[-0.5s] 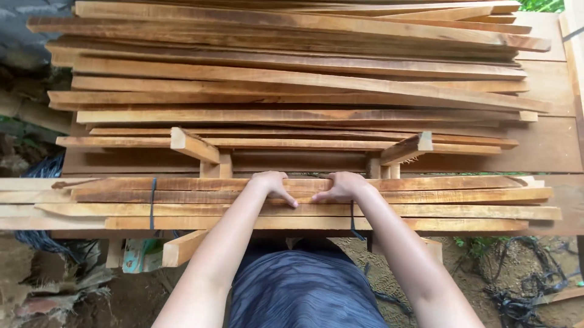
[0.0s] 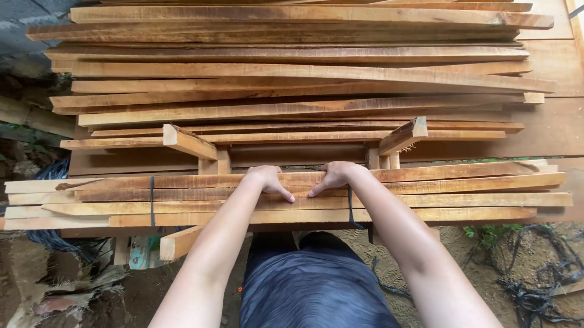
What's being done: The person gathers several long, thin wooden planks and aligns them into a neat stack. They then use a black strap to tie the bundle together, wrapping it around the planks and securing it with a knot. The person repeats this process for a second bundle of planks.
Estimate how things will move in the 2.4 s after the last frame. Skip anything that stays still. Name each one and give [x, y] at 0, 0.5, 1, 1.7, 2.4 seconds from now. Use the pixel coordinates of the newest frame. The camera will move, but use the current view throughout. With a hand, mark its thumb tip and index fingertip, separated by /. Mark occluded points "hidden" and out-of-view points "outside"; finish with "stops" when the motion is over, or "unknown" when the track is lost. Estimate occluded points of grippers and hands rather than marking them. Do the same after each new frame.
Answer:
strapped bundle of wooden planks: [292, 197] [296, 195] [302, 212] [300, 204] [307, 204]
left hand: [291, 204]/[276, 173] [294, 212]/[276, 171] [283, 231]/[278, 197] [283, 220]/[279, 191] [373, 187]/[356, 202]
right hand: [311, 198]/[325, 169] [314, 209]/[334, 170] [332, 231]/[337, 194] [324, 222]/[327, 184] [383, 212]/[365, 205]

